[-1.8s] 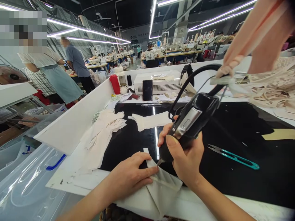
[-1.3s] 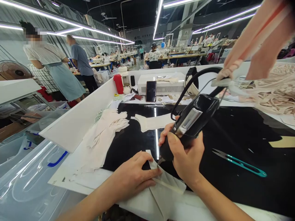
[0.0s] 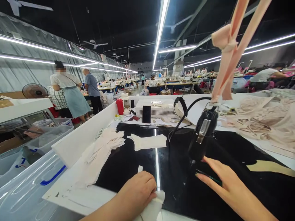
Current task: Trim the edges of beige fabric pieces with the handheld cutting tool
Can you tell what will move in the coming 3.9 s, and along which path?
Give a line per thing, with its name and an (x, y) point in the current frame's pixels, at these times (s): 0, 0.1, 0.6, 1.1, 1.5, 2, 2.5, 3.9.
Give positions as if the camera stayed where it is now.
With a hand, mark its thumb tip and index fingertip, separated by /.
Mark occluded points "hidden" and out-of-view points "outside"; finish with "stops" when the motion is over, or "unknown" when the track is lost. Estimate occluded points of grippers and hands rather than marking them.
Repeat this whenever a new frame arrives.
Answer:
teal thread snips: (210, 179) (210, 179) (220, 191) outside (177, 220) (164, 209) outside outside
beige fabric piece: (153, 207) (153, 208) (150, 213) outside outside stops
left hand: (153, 196)/(153, 194) (152, 194)/(152, 194) (155, 203)/(154, 200) (166, 207)/(161, 204) (166, 220)/(164, 217) outside outside outside
right hand: (200, 175)/(199, 160) (209, 185)/(207, 167) (215, 190)/(216, 189) (207, 214)/(200, 195) (164, 212)/(170, 220) (171, 208)/(167, 215) outside/(158, 220) outside

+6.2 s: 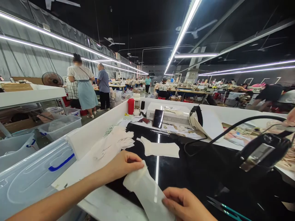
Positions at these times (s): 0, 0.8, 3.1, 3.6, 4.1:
beige fabric piece: (147, 190) (157, 148) stops
beige fabric piece: hidden hidden (121, 155) (138, 188) (144, 197)
left hand: (145, 166)/(144, 169) (147, 149)/(150, 149) (126, 145)/(125, 149) (140, 165)/(132, 174) (149, 182)/(143, 186)

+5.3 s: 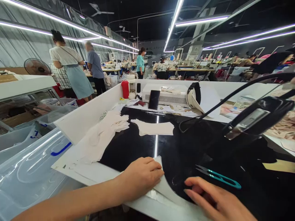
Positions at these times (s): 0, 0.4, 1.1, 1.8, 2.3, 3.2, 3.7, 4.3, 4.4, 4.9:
black handheld electric cutting tool: (247, 125) (238, 125) (177, 116) (186, 114) (190, 115) (194, 115) (195, 114) (192, 116) stops
beige fabric piece: (161, 184) (166, 193) (169, 198) (168, 193) stops
left hand: (161, 177)/(164, 176) (166, 180)/(170, 182) (170, 177)/(172, 178) (169, 176)/(173, 174) (170, 176)/(172, 174) (169, 179)/(170, 173) (170, 179)/(170, 173) (168, 178)/(170, 173) (169, 178)/(171, 173) (166, 177)/(170, 174)
right hand: (188, 189)/(186, 188) (230, 149)/(238, 123) (188, 127)/(195, 116) (189, 129)/(195, 117) (189, 128)/(193, 122) (185, 132)/(189, 125) (188, 130)/(193, 122) (184, 131)/(190, 124) (183, 130)/(189, 126) (181, 130)/(187, 125)

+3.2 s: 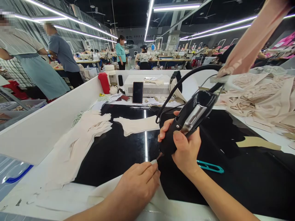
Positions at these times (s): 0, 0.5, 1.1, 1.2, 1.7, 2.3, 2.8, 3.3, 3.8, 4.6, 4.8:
black handheld electric cutting tool: (189, 122) (195, 119) (188, 122) (187, 121) (185, 121) (187, 123) (188, 121) (212, 133) (204, 134) (198, 130) (196, 130)
beige fabric piece: (158, 196) (158, 197) (158, 197) (158, 197) (158, 197) (158, 197) (155, 197) (115, 168) stops
left hand: (160, 181)/(160, 171) (160, 181)/(160, 172) (158, 179)/(160, 172) (159, 180)/(161, 172) (157, 178)/(160, 173) (158, 179)/(160, 172) (155, 176)/(158, 171) (146, 181)/(150, 172) (155, 191)/(153, 179) (155, 190)/(154, 176) (154, 189)/(153, 175)
right hand: (172, 130)/(176, 120) (175, 128)/(179, 117) (171, 130)/(176, 120) (169, 129)/(175, 121) (167, 128)/(174, 121) (167, 131)/(173, 121) (168, 130)/(175, 124) (188, 147)/(191, 128) (182, 146)/(186, 128) (174, 142)/(182, 133) (173, 141)/(181, 133)

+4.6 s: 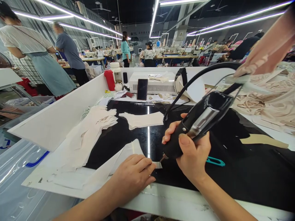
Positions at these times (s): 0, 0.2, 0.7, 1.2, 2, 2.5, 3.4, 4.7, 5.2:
black handheld electric cutting tool: (199, 123) (197, 123) (197, 123) (195, 123) (196, 124) (193, 123) (204, 127) stops
beige fabric piece: (121, 160) (121, 160) (121, 159) (119, 158) (118, 158) (118, 158) (127, 148) (123, 152) (120, 157)
left hand: (157, 178)/(156, 167) (156, 177)/(155, 165) (156, 177)/(155, 166) (153, 175)/(153, 164) (152, 176)/(152, 164) (153, 176)/(153, 163) (145, 163)/(148, 160) (142, 160)/(148, 163) (143, 161)/(147, 164)
right hand: (176, 132)/(183, 125) (175, 132)/(183, 125) (176, 131)/(183, 125) (174, 130)/(181, 121) (175, 131)/(182, 125) (173, 130)/(180, 125) (178, 136)/(186, 125) (182, 137)/(188, 122) (182, 137)/(188, 123)

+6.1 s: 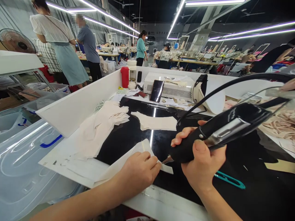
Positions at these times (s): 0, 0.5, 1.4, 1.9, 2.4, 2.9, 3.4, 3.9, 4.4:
black handheld electric cutting tool: (220, 131) (232, 137) (227, 138) (232, 139) (245, 146) (235, 142) (235, 139) (229, 134) (220, 125)
beige fabric piece: (127, 155) (128, 155) (127, 155) (127, 154) (127, 153) (129, 152) (130, 151) (146, 146) (151, 175)
left hand: (156, 165)/(158, 166) (155, 166)/(158, 166) (154, 166)/(159, 164) (154, 165)/(158, 165) (150, 165)/(156, 165) (161, 171)/(165, 169) (162, 173)/(165, 169) (154, 163)/(158, 160) (145, 167)/(149, 171)
right hand: (192, 137)/(200, 125) (203, 140)/(211, 127) (196, 144)/(203, 132) (199, 143)/(207, 132) (209, 150)/(214, 133) (202, 147)/(211, 134) (203, 143)/(211, 134) (198, 136)/(207, 133) (199, 125)/(204, 126)

